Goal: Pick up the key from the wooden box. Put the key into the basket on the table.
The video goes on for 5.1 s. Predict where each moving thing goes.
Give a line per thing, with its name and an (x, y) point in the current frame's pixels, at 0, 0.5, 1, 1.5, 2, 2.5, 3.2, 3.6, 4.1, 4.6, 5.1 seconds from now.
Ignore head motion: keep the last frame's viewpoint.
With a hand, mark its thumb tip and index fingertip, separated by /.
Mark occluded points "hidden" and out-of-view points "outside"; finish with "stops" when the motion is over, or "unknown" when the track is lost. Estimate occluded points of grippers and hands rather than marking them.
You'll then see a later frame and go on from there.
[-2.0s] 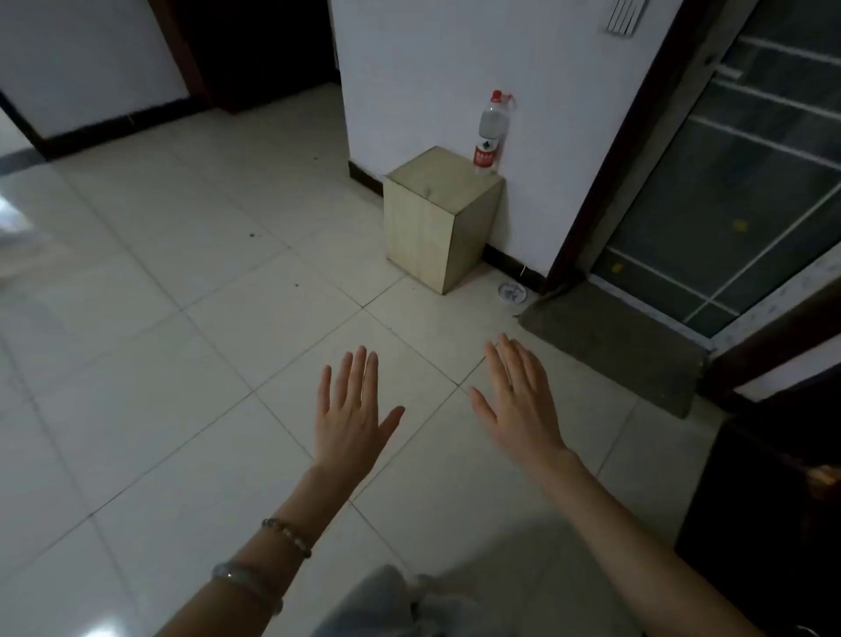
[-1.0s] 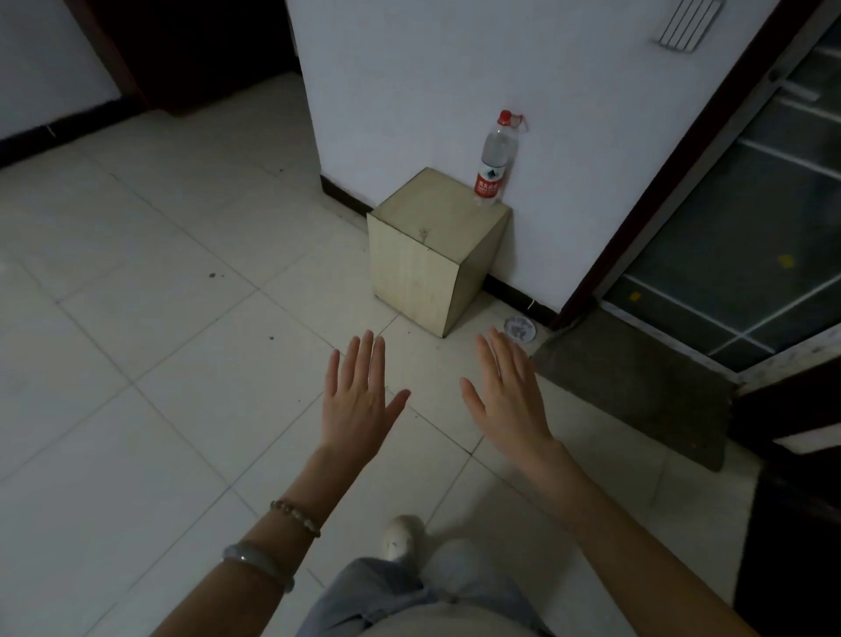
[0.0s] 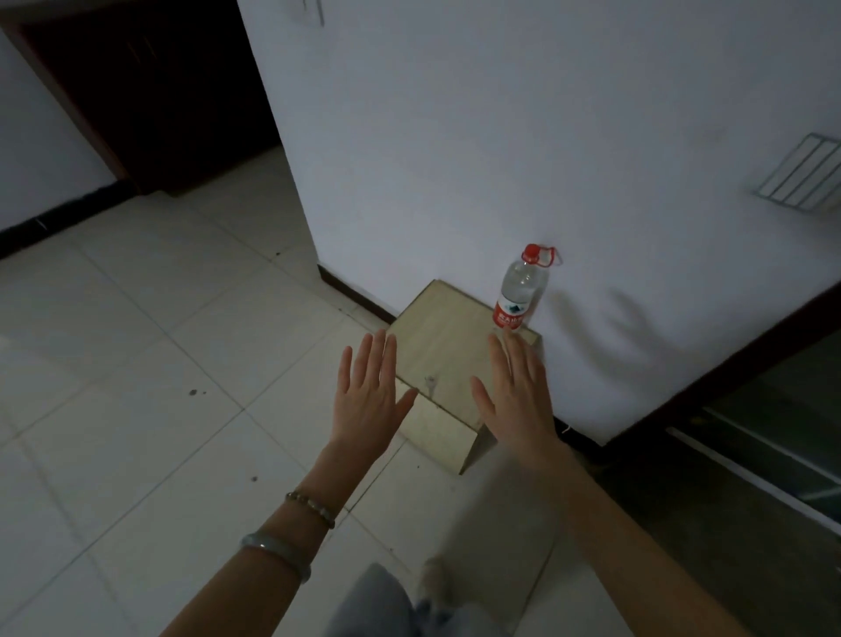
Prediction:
silver key: (431, 385) (431, 385) (431, 385) (431, 385) (430, 386) (430, 337) (343, 241) (287, 247) (180, 191) (114, 128) (116, 70)
left hand: (416, 391)/(385, 340) (403, 331)/(386, 290) (390, 339)/(386, 306) (410, 391)/(411, 368) (412, 397)/(413, 372) (413, 359)/(411, 333) (308, 270)/(278, 241) (251, 274)/(212, 246) (143, 209)/(100, 185) (83, 149)/(50, 130) (96, 97)/(74, 84)
right hand: (474, 379)/(496, 338) (458, 330)/(475, 299) (451, 354)/(460, 338) (431, 377)/(434, 372) (431, 380)/(432, 381) (432, 340)/(431, 337) (348, 225)/(347, 227) (285, 228)/(284, 232) (178, 175)/(177, 180) (115, 116)/(112, 117) (116, 62)/(114, 63)

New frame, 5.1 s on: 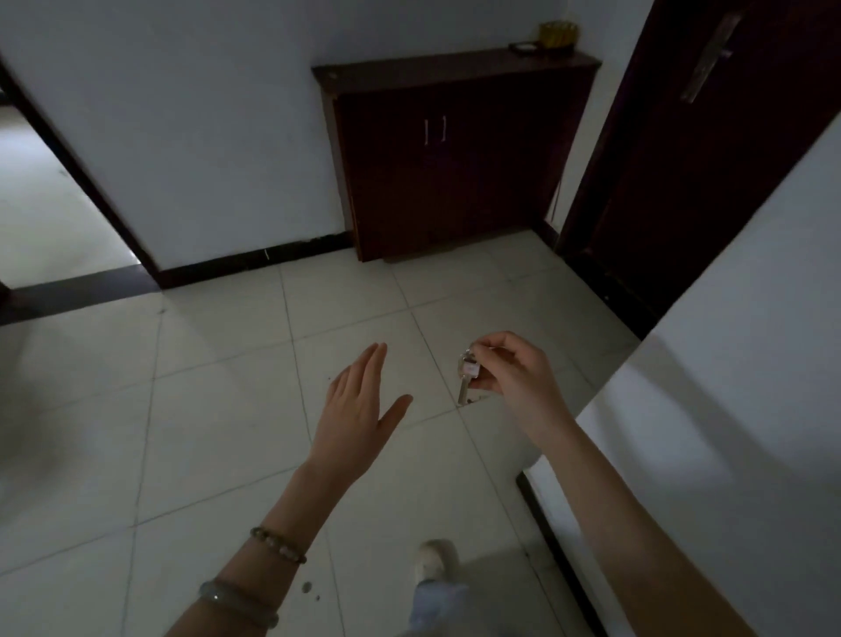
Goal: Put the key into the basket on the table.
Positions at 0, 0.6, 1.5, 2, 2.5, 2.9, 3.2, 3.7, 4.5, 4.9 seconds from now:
silver key: (468, 374) (480, 219) (508, 124) (544, 87) (557, 67) (565, 45) (567, 41) (574, 16) (558, 28) (554, 46)
left hand: (406, 396)/(379, 347) (440, 231)/(422, 206) (481, 130)/(475, 115) (519, 93)/(514, 79) (538, 72)/(534, 59) (547, 54)/(546, 39) (548, 49)/(545, 35) (554, 35)/(548, 20) (552, 36)/(555, 35) (552, 39)/(556, 38)
right hand: (474, 351)/(470, 353) (485, 203)/(483, 202) (514, 111)/(511, 111) (549, 74)/(547, 73) (563, 55)/(560, 54) (570, 35)/(568, 32) (571, 32)/(569, 28) (577, 6)/(576, 5) (562, 19)/(558, 19) (557, 34)/(553, 37)

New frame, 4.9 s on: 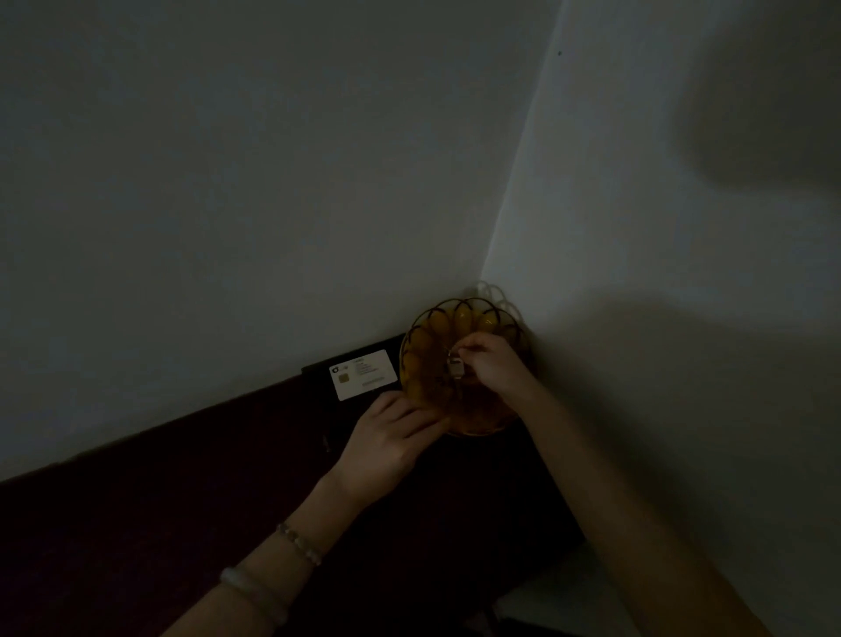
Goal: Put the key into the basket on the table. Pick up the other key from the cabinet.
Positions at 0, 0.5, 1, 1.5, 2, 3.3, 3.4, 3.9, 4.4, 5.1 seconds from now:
left hand: (433, 430)/(449, 417) (433, 422)/(450, 409) (426, 424)/(439, 384) (513, 517)/(514, 442) outside unknown
right hand: (462, 350)/(449, 352) (468, 347)/(465, 330) (492, 417)/(490, 370) (564, 530)/(588, 468) outside unknown

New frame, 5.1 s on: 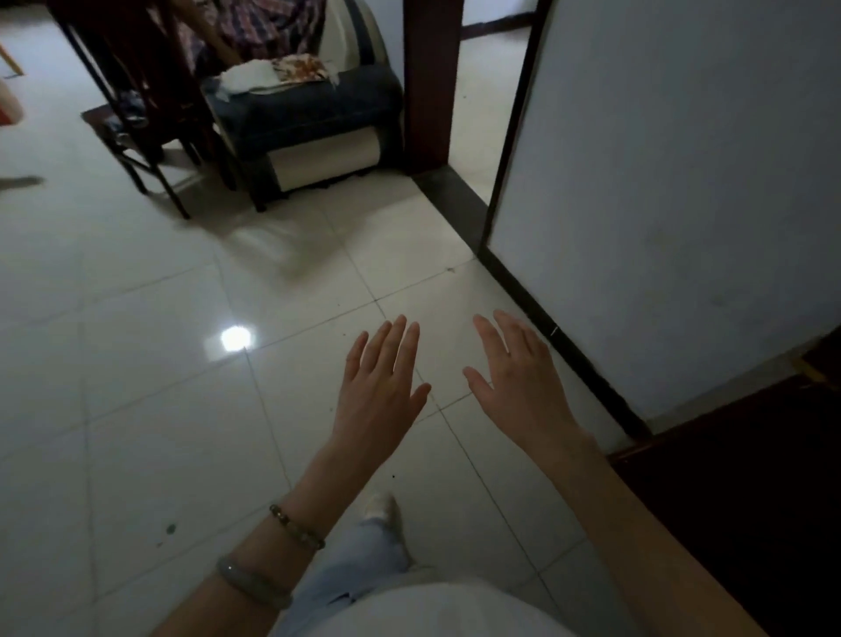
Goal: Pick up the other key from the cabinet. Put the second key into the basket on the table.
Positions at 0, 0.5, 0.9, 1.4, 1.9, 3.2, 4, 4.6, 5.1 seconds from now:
brass key with round decorated head: hidden outside outside outside outside hidden outside (802, 311) (790, 522)
left hand: (428, 387)/(409, 325) (477, 282)/(484, 229) (581, 233)/(597, 188) (699, 233)/(736, 197) (777, 225)/(839, 205) outside (805, 302)/outside (802, 324)/outside (818, 483)/outside
right hand: (465, 368)/(480, 315) (509, 269)/(539, 235) (614, 233)/(649, 205) (740, 247)/(791, 231) (838, 260)/outside outside outside outside outside

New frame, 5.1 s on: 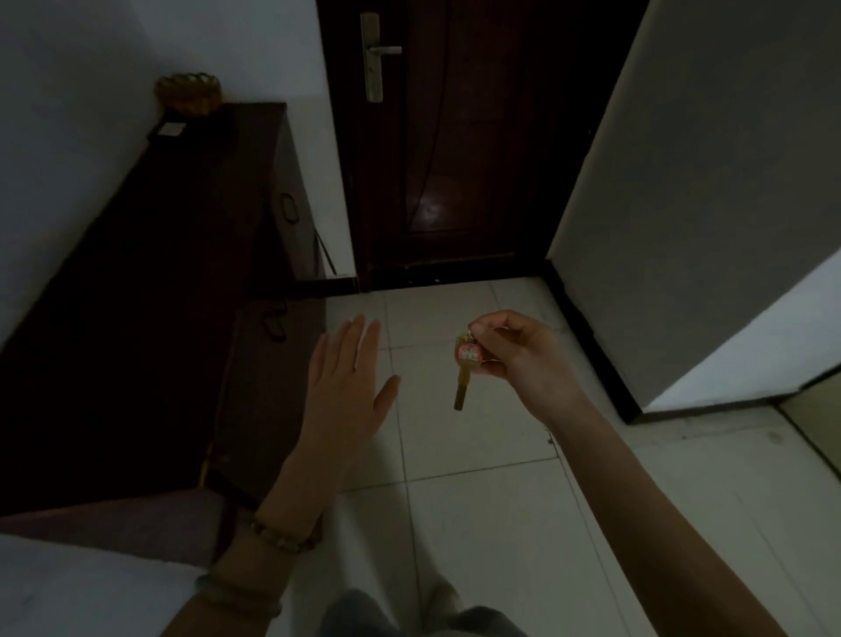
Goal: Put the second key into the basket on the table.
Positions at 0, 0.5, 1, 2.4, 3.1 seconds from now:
brass key with round decorated head: (467, 364) (433, 258) (380, 160) (252, 66) (194, 79)
left hand: (394, 379)/(371, 329) (387, 281)/(365, 244) (349, 174)/(331, 156) (240, 92)/(215, 72) (208, 97)/(181, 79)
right hand: (474, 329)/(469, 331) (434, 229)/(432, 228) (378, 136)/(374, 133) (244, 52)/(243, 45) (185, 68)/(184, 64)

